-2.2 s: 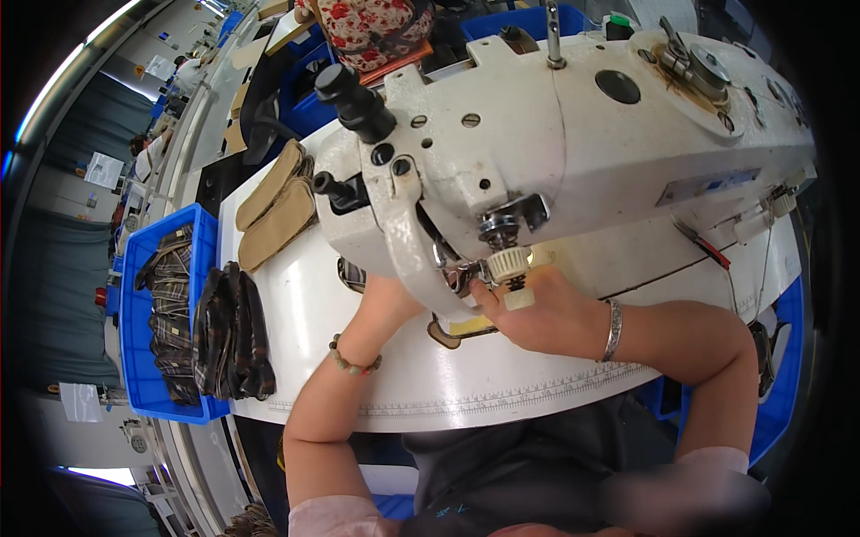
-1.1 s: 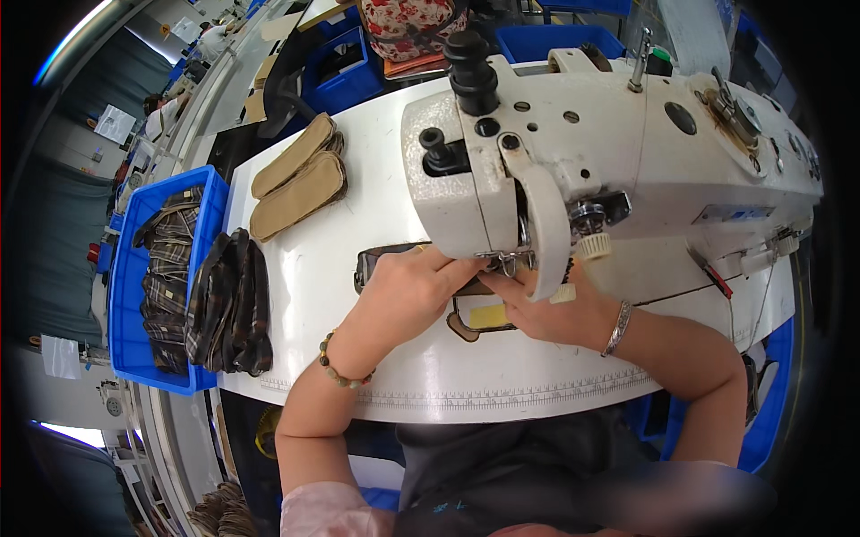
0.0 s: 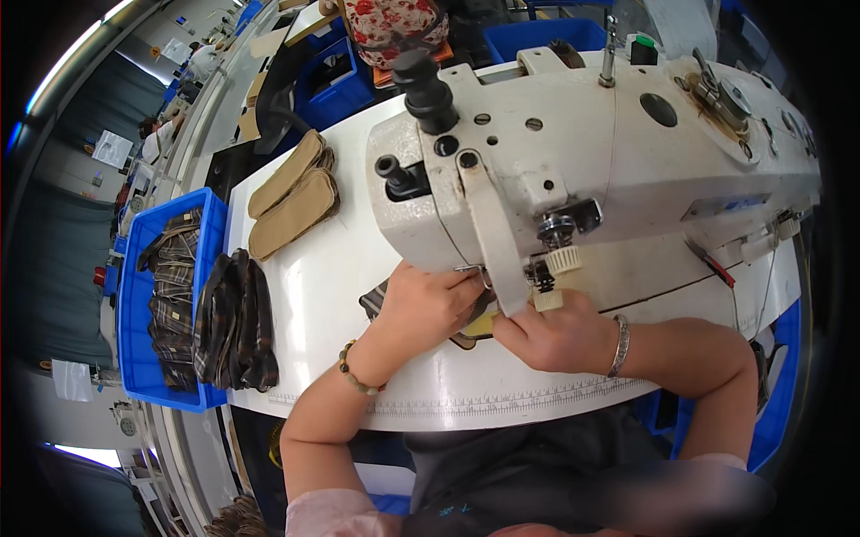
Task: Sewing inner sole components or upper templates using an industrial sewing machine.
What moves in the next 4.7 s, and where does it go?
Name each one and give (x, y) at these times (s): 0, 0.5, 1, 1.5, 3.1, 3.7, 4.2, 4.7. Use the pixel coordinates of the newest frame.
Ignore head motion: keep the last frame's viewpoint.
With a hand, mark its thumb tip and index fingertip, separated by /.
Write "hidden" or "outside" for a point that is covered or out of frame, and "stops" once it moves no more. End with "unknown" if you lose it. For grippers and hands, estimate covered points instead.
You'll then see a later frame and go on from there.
plaid slipper upper with tan insole: (419, 291) (419, 296) (417, 298) (419, 298) (447, 336) (455, 338) (461, 345) (470, 343)
left hand: (469, 300)/(482, 283) (474, 301)/(493, 281) (472, 299)/(487, 284) (476, 295)/(492, 283) (469, 300)/(475, 284) (473, 292)/(464, 292) (469, 299)/(468, 285) (467, 317)/(486, 292)
right hand: (514, 325)/(515, 319) (504, 339)/(511, 337) (507, 335)/(512, 332) (506, 332)/(512, 330) (506, 326)/(502, 317) (511, 322)/(498, 310) (509, 314)/(500, 304) (504, 392)/(516, 353)

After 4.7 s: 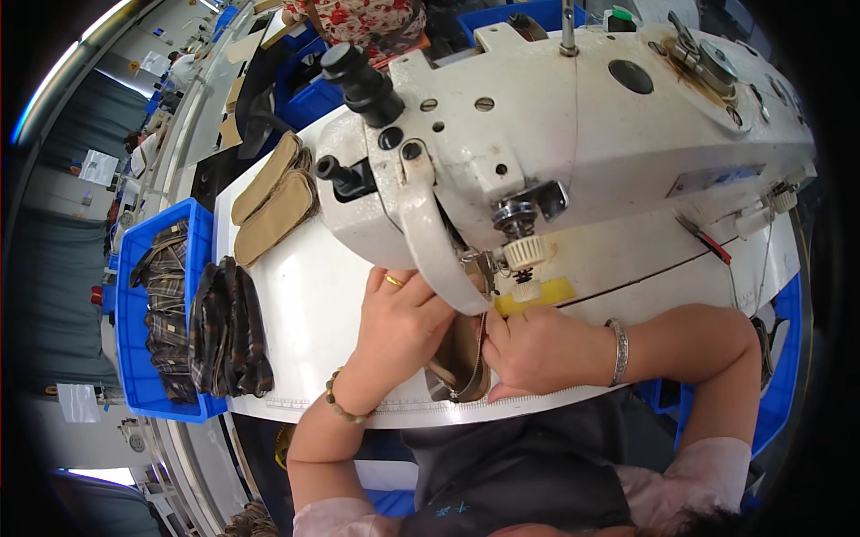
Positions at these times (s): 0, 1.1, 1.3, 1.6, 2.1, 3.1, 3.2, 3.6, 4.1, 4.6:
plaid slipper upper with tan insole: (458, 336) (463, 330) (462, 325) (450, 305) (460, 296) (443, 277) (444, 277) (438, 277) stops
left hand: (454, 310)/(471, 283) (472, 314)/(477, 300) (472, 306)/(476, 295) (464, 334)/(480, 313) (470, 328)/(487, 309) (469, 326)/(486, 289) (475, 328)/(485, 292) (462, 327)/(470, 301) (464, 332)/(474, 296) (465, 325)/(467, 298)
right hand: (497, 383)/(507, 343) (507, 349)/(506, 325) (512, 345)/(519, 327) (517, 366)/(504, 333) (514, 364)/(507, 334) (490, 309)/(497, 300) (489, 313)/(495, 301) (484, 326)/(490, 313) (489, 322)/(492, 314) (493, 305)/(501, 304)

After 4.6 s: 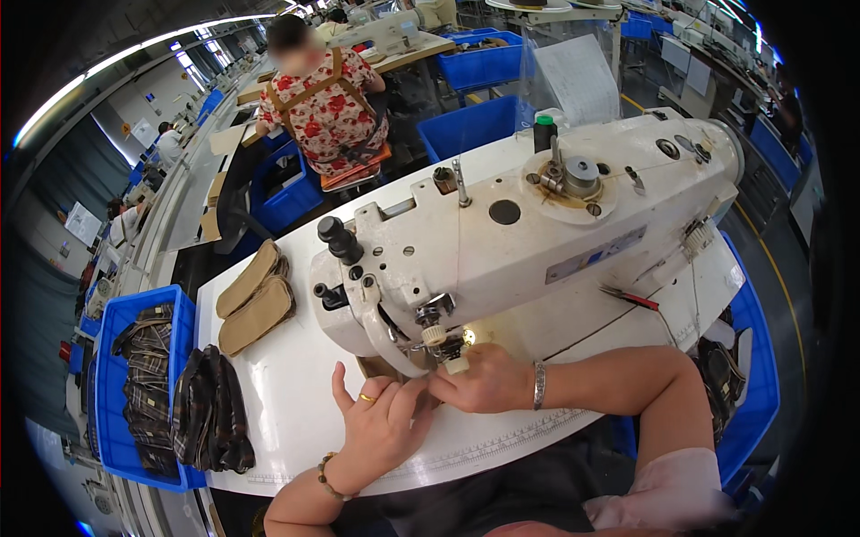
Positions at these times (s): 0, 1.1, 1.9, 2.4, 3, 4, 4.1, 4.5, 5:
plaid slipper upper with tan insole: (395, 367) (393, 365) (417, 366) (417, 369) (412, 353) (412, 358) (413, 358) (413, 357) hidden
left hand: (424, 403)/(423, 381) (414, 398)/(417, 394) (429, 411)/(437, 402) (431, 417)/(442, 405) (422, 385)/(435, 368) (413, 384)/(425, 369) (418, 385)/(429, 371) (415, 391)/(431, 373) (419, 393)/(431, 375)
right hand: (446, 386)/(452, 383) (445, 388)/(450, 381) (467, 422)/(468, 412) (471, 430)/(475, 423) (459, 401)/(465, 398) stops

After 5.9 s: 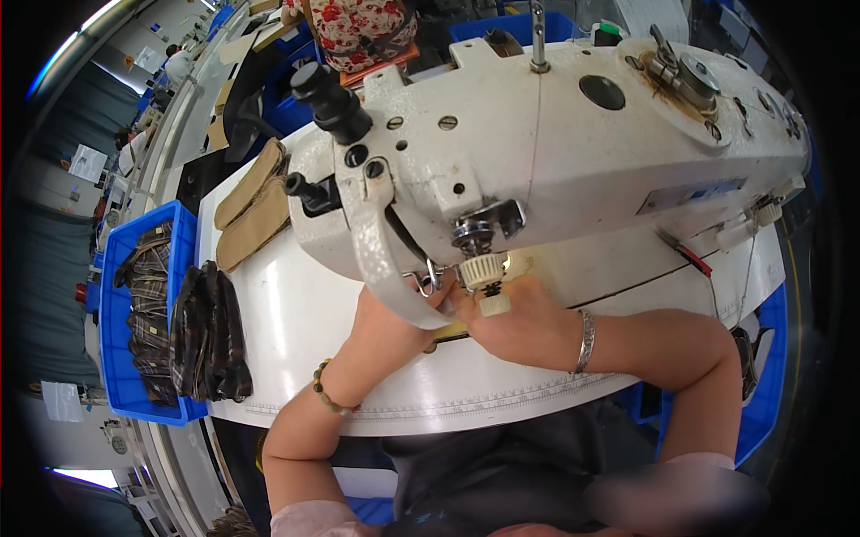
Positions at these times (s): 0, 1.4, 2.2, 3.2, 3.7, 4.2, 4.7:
left hand: (433, 306)/(443, 288) (419, 292)/(429, 280) (411, 299)/(434, 274) (423, 306)/(435, 287) (406, 306)/(415, 288) (411, 308)/(432, 290) (412, 295)/(426, 279)
right hand: (481, 324)/(486, 323) (474, 316)/(476, 309) (460, 290)/(472, 287) (492, 324)/(498, 319) (492, 324)/(498, 313) (487, 327)/(492, 324) (490, 325)/(500, 325)

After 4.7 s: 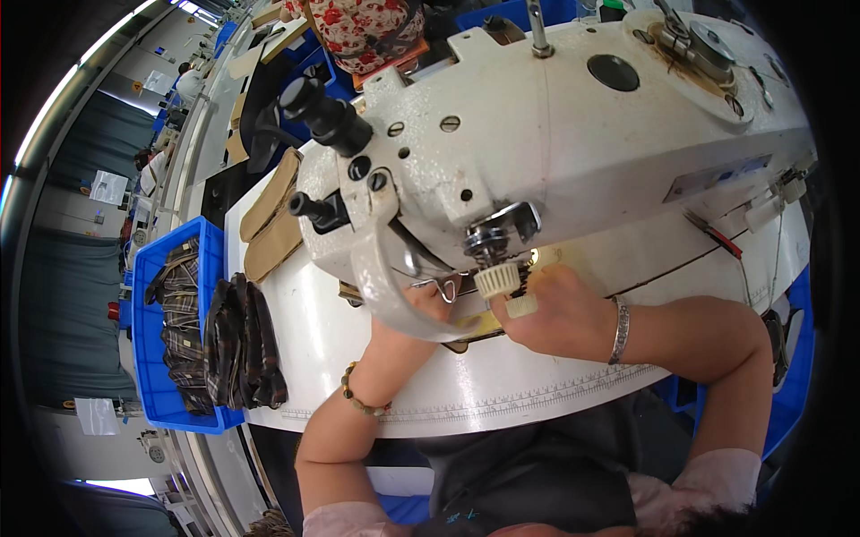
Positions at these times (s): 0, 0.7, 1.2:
plaid slipper upper with tan insole: (400, 289) (386, 331) (712, 326)
left hand: (440, 294)/(454, 277) (413, 354)/(419, 341) (368, 364)/(358, 339)
right hand: (520, 321)/(530, 320) (496, 332)/(500, 310) (769, 362)/(766, 331)

